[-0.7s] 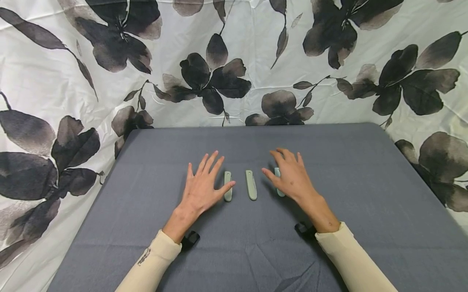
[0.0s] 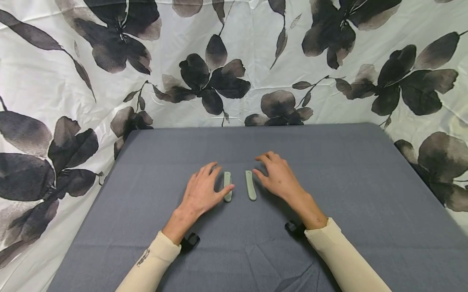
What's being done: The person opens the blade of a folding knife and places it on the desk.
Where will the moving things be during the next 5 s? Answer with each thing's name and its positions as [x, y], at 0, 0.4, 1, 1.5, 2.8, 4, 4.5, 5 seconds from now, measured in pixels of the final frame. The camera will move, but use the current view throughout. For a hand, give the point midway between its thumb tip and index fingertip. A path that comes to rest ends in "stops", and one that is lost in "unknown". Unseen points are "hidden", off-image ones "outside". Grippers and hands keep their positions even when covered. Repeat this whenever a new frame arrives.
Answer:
pale green folding knife: [227, 185] [227, 185] [227, 185] [227, 185] [229, 187] [228, 176] [224, 177] [222, 179]
left hand: [233, 177] [235, 181] [235, 187] [234, 189] [235, 193] [233, 180] [228, 173] [226, 174]
right hand: [259, 166] [254, 169] [243, 173] [238, 175] [234, 176] [234, 167] [230, 168] [231, 170]

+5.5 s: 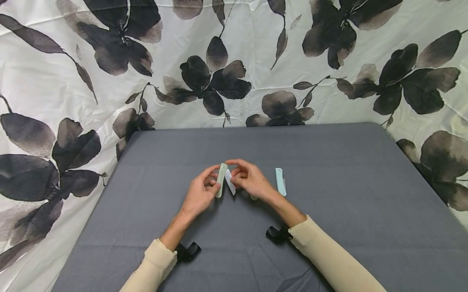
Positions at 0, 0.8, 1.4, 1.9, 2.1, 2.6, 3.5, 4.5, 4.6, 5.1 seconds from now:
pale green folding knife: [222, 180] [219, 181] [217, 181] [216, 182] [217, 182] [216, 184] [217, 186] [220, 193] [219, 193] [221, 197]
left hand: [225, 175] [225, 176] [223, 177] [222, 179] [223, 180] [222, 182] [223, 185] [223, 193] stops
right hand: [233, 171] [233, 177] [236, 176] [236, 177] [238, 178] [239, 180] [242, 181] [244, 185] stops

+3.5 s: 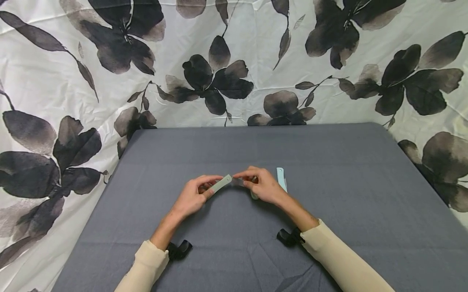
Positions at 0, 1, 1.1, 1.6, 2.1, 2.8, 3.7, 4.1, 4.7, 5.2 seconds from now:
pale green folding knife: [219, 186] [227, 202] [227, 202] [229, 207] [228, 206] [227, 195] [229, 197] [229, 197] [226, 195] [228, 199]
left hand: [225, 185] [225, 192] [225, 193] [226, 195] [229, 194] [231, 195] [235, 195] [235, 195] stops
right hand: [244, 180] [246, 185] [246, 185] [247, 186] [244, 177] [244, 157] [240, 159] [237, 161] [234, 163] [235, 164]

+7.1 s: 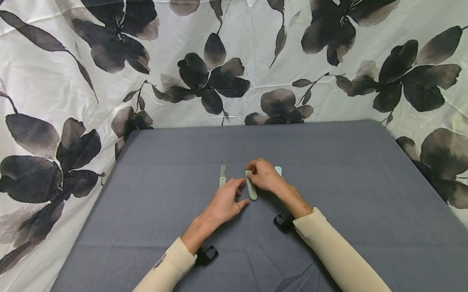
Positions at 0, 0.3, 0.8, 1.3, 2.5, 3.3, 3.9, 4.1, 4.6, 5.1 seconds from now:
pale green folding knife: [251, 186] [250, 186] [248, 185] [246, 175] [240, 174] [238, 178] [237, 181] stops
left hand: [253, 193] [255, 193] [254, 191] [250, 181] [246, 172] [243, 176] [243, 178] stops
right hand: [252, 173] [253, 174] [253, 174] [251, 165] [247, 165] [247, 168] [248, 170] [248, 169] [249, 173] [250, 175]

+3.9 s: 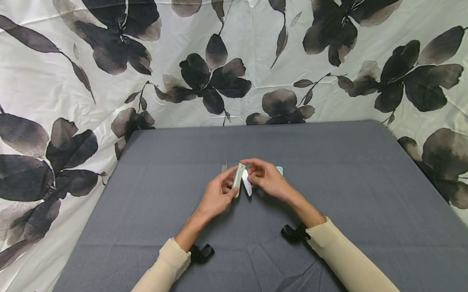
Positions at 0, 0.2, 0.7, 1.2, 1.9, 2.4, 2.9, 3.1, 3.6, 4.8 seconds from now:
pale green folding knife: [238, 180] [236, 178] [235, 177] [235, 178] [234, 184] [235, 186] [236, 187] [235, 188] [234, 189] [233, 199]
left hand: [244, 178] [241, 175] [240, 174] [241, 177] [240, 182] [241, 185] [241, 186] [242, 187] [240, 189] [240, 198]
right hand: [249, 170] [249, 169] [250, 173] [251, 175] [254, 179] [256, 181] [257, 181] [258, 181] [257, 182] [259, 187]

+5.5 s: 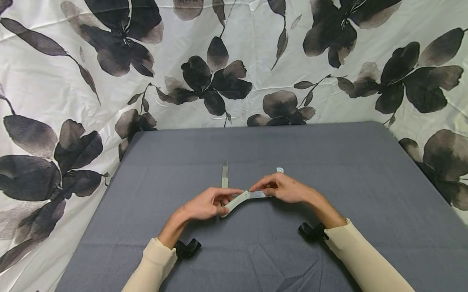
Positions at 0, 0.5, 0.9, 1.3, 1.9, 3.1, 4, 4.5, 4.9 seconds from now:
pale green folding knife: [235, 203] [235, 205] [236, 208] [236, 208] [237, 204] [250, 197] stops
left hand: [242, 203] [241, 206] [241, 208] [239, 209] [243, 204] [256, 199] stops
right hand: [262, 192] [262, 195] [263, 196] [262, 197] [261, 182] [265, 163] [260, 163] stops

